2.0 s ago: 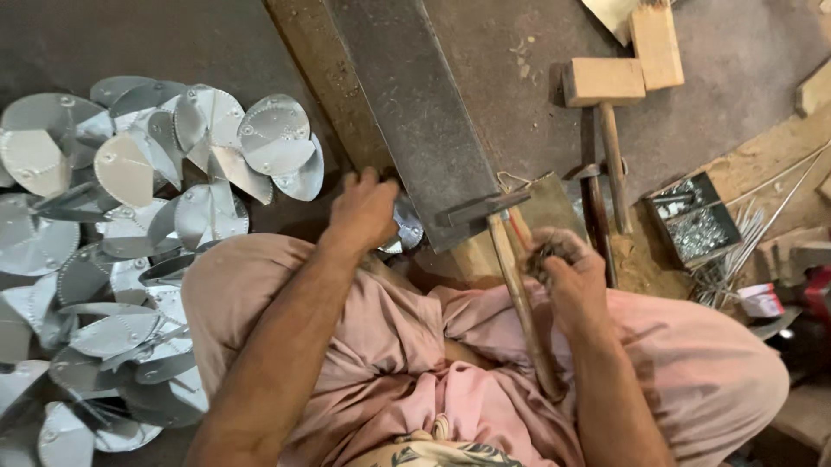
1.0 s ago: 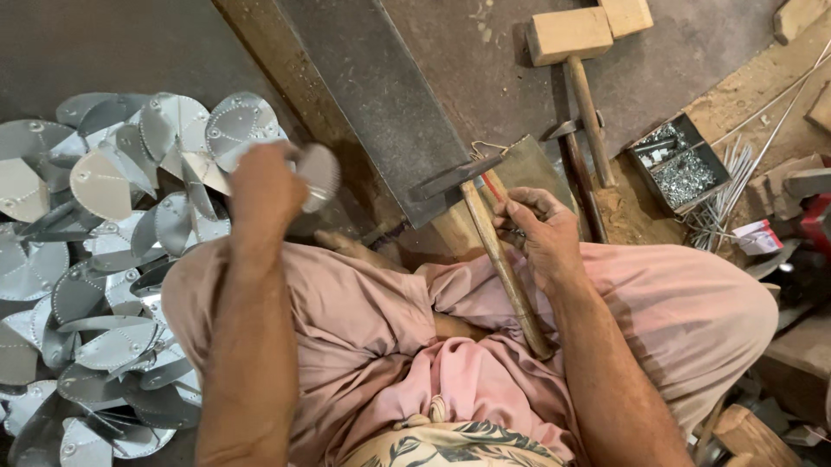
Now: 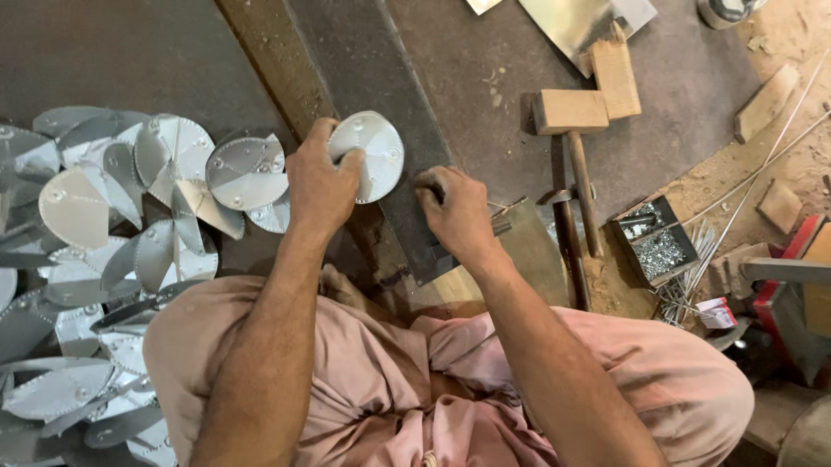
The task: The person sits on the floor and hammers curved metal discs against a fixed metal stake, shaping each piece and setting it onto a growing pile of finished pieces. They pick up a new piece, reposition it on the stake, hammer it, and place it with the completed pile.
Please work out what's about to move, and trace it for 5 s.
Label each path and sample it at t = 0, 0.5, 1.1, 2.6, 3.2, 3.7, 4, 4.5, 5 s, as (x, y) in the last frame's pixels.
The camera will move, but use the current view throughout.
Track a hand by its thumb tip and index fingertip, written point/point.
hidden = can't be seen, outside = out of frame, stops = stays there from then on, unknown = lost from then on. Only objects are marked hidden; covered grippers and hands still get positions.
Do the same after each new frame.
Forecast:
metal hammer with wooden handle: (491, 302) (491, 302) (486, 256) (495, 219) (496, 283) (491, 305) (491, 305) (491, 305) (499, 288)
folded riveted metal disc: (365, 156) (387, 174) (395, 179) (399, 179) (405, 180) (382, 97) (384, 98) (404, 128) (410, 148)
left hand: (358, 151)/(342, 127) (385, 167)/(369, 147) (392, 170)/(382, 160) (392, 169)/(387, 153) (398, 166)/(392, 150) (370, 126)/(368, 141) (377, 133)/(380, 133) (380, 147)/(368, 151) (388, 159)/(377, 154)
right hand: (424, 190)/(418, 177) (489, 248)/(497, 236) (494, 286)/(488, 283) (492, 259)/(499, 258) (507, 304)/(506, 320) (516, 269)/(511, 257) (454, 222)/(453, 229) (439, 180)/(445, 172) (500, 321)/(517, 313)

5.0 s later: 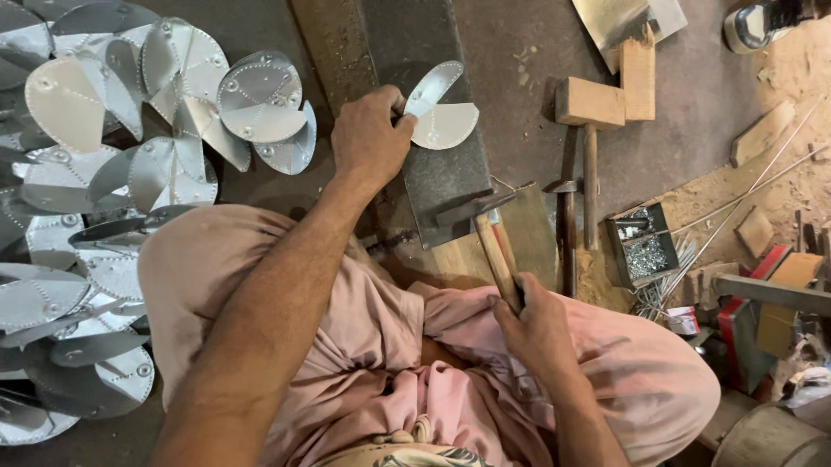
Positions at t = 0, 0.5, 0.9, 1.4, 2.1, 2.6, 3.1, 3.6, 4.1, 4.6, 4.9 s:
metal hammer with wooden handle: (500, 266) (506, 197) (500, 189) (593, 188) (483, 284) (483, 284) (483, 284) (483, 284) (482, 221) (472, 213) (702, 257)
folded riveted metal disc: (436, 110) (442, 119) (438, 120) (440, 119) (426, 111) (390, 136) (382, 146) (389, 166) stops
left hand: (413, 117)/(401, 110) (416, 121)/(409, 111) (415, 123)/(406, 112) (413, 124)/(404, 114) (409, 82)/(407, 66) (410, 108)/(384, 112) (391, 121)/(371, 114) (397, 147)/(382, 137) (397, 147)/(382, 138) (396, 145)/(382, 145) (392, 141)/(382, 137)
right hand: (494, 299)/(511, 293) (497, 234)/(503, 227) (494, 230)/(504, 224) (551, 240)/(548, 235) (506, 270)/(495, 295) (465, 220)/(461, 217) (419, 167)/(417, 156) (492, 260)/(504, 248) (495, 263)/(492, 265) (482, 246)/(476, 252) (588, 268)/(563, 257)

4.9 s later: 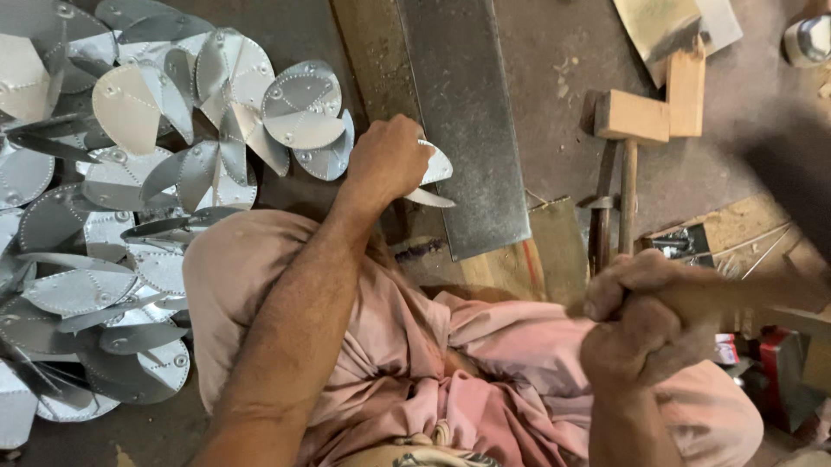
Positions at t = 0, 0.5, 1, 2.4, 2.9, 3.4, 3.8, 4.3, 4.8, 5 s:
metal hammer with wooden handle: (753, 288) (589, 225) (575, 224) stops
folded riveted metal disc: (427, 173) (412, 106) (401, 144) (208, 203) (154, 313) (137, 386) (144, 334) (130, 350) (151, 312) (152, 327)
folded riveted metal disc: (327, 152) (327, 152) (327, 152) (327, 152) (323, 152) (160, 377) (162, 327) hidden hidden hidden
folded riveted metal disc: hidden hidden hidden hidden (186, 239) (214, 231) (227, 230) (140, 348) hidden hidden
folded riveted metal disc: hidden hidden hidden hidden hidden hidden (146, 244) (218, 226) (171, 300) (164, 323)
left hand: (427, 149)/(418, 144) (419, 103)/(402, 55) (392, 118)/(387, 80) (132, 176)/(175, 133) (75, 269)/(163, 231) (17, 385)/(118, 305) (61, 335)/(122, 264) (26, 358)/(87, 284) (47, 326)/(88, 265) (70, 327)/(112, 263)
right hand: (627, 291)/(600, 277) (588, 233)/(587, 262) (702, 225)/(727, 204) (225, 200)/(250, 159) (316, 138)/(329, 125) (228, 239)/(241, 216) (195, 182)/(183, 166) (233, 228)/(187, 184) (178, 227)/(204, 235) (177, 186)/(187, 119)

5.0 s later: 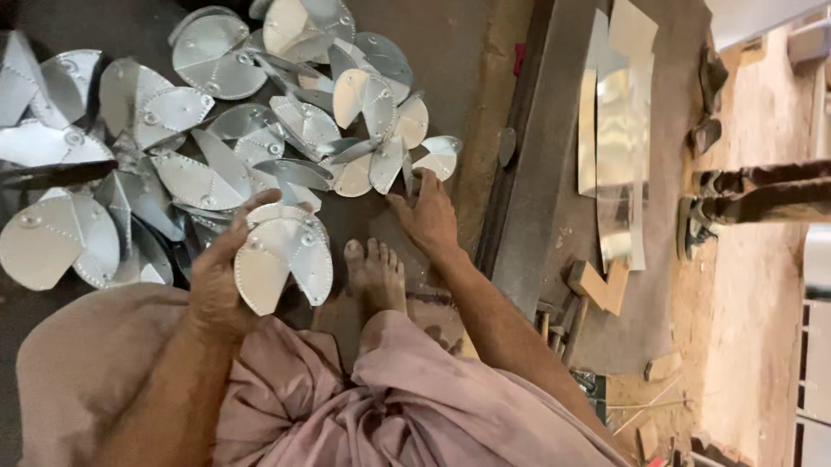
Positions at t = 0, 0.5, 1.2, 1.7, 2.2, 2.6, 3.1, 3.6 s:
folded riveted metal disc: (282, 256) (311, 255) (326, 328) (301, 299) (333, 281) (324, 249) (316, 236) (308, 219)
folded riveted metal disc: (436, 157) (436, 157) (436, 157) (436, 169) (336, 279) (320, 269) (313, 267) (312, 243)
folded riveted metal disc: (282, 258) (312, 257) hidden hidden hidden hidden hidden hidden
folded riveted metal disc: (392, 163) (419, 181) (308, 314) (281, 304) hidden hidden hidden hidden
folded riveted metal disc: (506, 147) (506, 147) (506, 147) (506, 147) (506, 147) (507, 150) (491, 169) (474, 189)
left hand: (240, 222)/(277, 193) (283, 213)/(315, 195) (339, 238)/(368, 253) (278, 260)/(324, 238) (301, 217)/(347, 227) (291, 208)/(339, 182) (274, 191)/(326, 185) (246, 168)/(297, 155)
right hand: (375, 175)/(408, 144) (442, 181)/(435, 166) (324, 325)/(316, 316) (447, 160)/(451, 122) (371, 236)/(364, 217) (513, 132)/(508, 133) (490, 130)/(504, 122) (468, 148)/(457, 137)

